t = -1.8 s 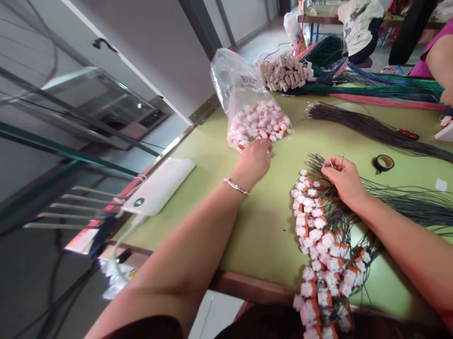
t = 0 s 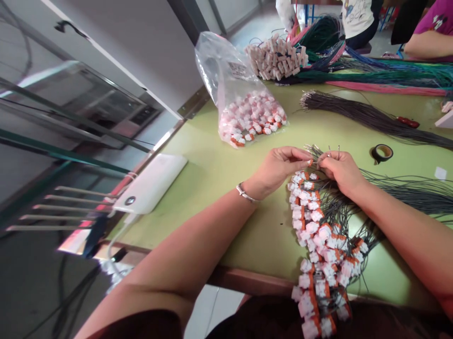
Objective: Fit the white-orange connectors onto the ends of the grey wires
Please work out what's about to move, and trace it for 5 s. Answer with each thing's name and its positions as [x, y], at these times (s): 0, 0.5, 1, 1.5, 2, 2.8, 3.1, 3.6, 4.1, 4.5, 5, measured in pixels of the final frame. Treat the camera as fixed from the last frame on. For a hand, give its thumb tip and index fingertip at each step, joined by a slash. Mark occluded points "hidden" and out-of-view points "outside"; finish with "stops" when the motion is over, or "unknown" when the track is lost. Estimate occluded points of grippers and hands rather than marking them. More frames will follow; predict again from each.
white-orange connector: hidden hidden hidden hidden hidden hidden [299, 152] [305, 159] [305, 162] [306, 164] [309, 168]
left hand: [315, 165]/[310, 162] [317, 164]/[313, 160] [316, 164]/[313, 161] [315, 163]/[310, 161] [315, 166]/[312, 164] [256, 136]/[261, 134] [298, 148]/[300, 147] [307, 155]/[309, 156] [308, 154]/[308, 160] [310, 156]/[305, 161] [315, 161]/[309, 166]

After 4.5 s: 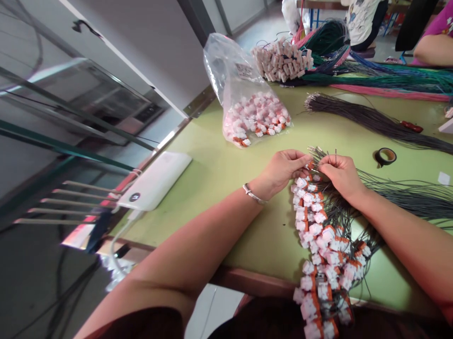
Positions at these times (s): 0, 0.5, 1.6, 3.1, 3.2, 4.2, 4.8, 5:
white-orange connector: [310, 166] [313, 169] [314, 164] [309, 177] [312, 191] hidden hidden hidden
left hand: [314, 157]/[308, 163] [319, 163]/[312, 167] [319, 166]/[316, 164] [309, 179]/[315, 178] [309, 188]/[318, 190] [285, 127]/[280, 124] [286, 144]/[287, 134] [303, 135]/[307, 131]
right hand: [321, 168]/[320, 174] [318, 172]/[319, 176] [322, 166]/[323, 168] [330, 152]/[331, 162] [329, 151]/[329, 162] [315, 171]/[313, 174] [321, 166]/[320, 167] [323, 165]/[324, 168]

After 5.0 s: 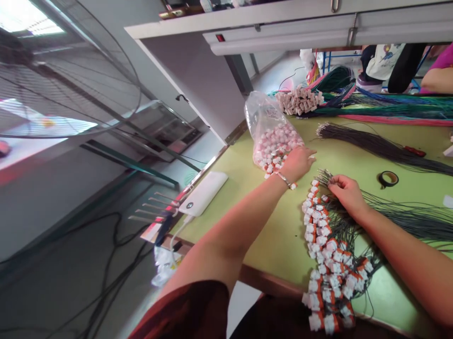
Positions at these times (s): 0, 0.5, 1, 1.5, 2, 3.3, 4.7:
white-orange connector: [311, 157] [305, 157] [315, 179] [319, 185] [323, 189] hidden hidden
left hand: [313, 160]/[316, 156] [312, 160]/[311, 159] [315, 178]/[318, 177] [319, 185]/[319, 180] [324, 189]/[325, 187] [311, 190]/[317, 188] [318, 185]/[319, 178]

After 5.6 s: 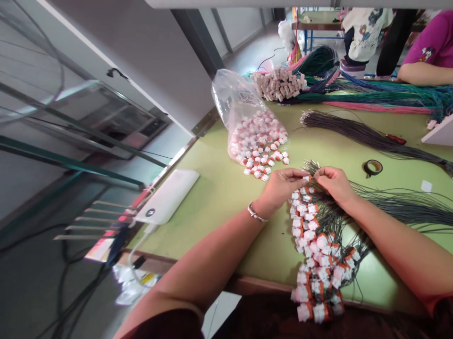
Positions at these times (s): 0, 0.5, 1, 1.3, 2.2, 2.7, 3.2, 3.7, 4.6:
white-orange connector: hidden hidden hidden hidden [302, 175] [305, 179] [304, 177] [307, 179] [300, 193]
left hand: [311, 182]/[309, 177] [313, 185]/[312, 181] [286, 162]/[293, 158] [288, 166]/[292, 166] [300, 175]/[302, 170] [304, 179]/[305, 175] [303, 176]/[304, 175] [306, 178]/[306, 176] [301, 195]/[301, 193]
right hand: [316, 181]/[316, 183] [313, 183]/[313, 183] [313, 173]/[314, 175] [315, 171]/[313, 177] [309, 178]/[308, 186] [311, 181]/[313, 191] [312, 180]/[315, 191] [311, 179]/[313, 185] [319, 174]/[318, 180]

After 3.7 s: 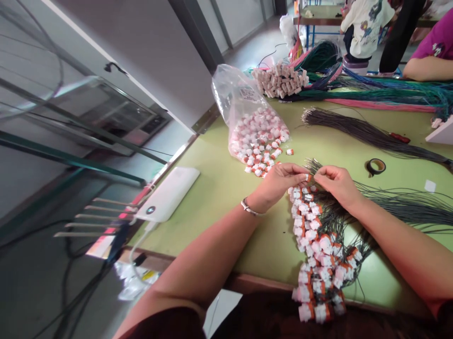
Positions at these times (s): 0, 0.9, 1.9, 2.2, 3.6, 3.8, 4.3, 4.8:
white-orange connector: [309, 178] [302, 192] hidden hidden hidden hidden hidden hidden
white-orange connector: [290, 152] [290, 152] [290, 152] [290, 152] [290, 152] [289, 150] [292, 159] [304, 172]
left hand: [309, 177]/[308, 175] [303, 194]/[303, 192] [307, 180]/[306, 187] [310, 188]/[309, 196] unknown
right hand: [314, 178]/[316, 184] [322, 173]/[321, 179] [327, 167]/[323, 171] [314, 180]/[320, 178] [320, 170]/[322, 172] [318, 171]/[321, 177] [318, 172]/[318, 175] [319, 173]/[321, 178]

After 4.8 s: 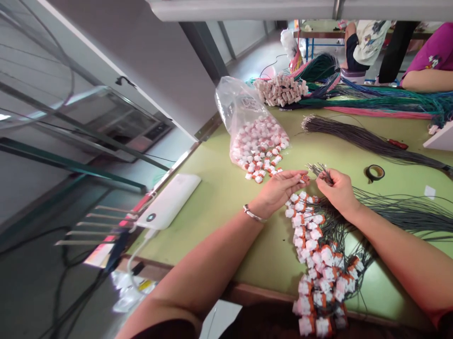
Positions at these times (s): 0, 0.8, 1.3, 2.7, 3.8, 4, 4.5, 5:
white-orange connector: [304, 179] [305, 181] [308, 184] [314, 195] hidden hidden hidden hidden
white-orange connector: hidden hidden hidden hidden [301, 178] [304, 182] [304, 182] [309, 185]
left hand: [302, 176]/[306, 174] [308, 184]/[306, 179] [311, 186]/[308, 182] [318, 200]/[320, 199] [302, 179]/[305, 174] [305, 182]/[307, 174] [307, 184]/[305, 179] [312, 187]/[309, 188]

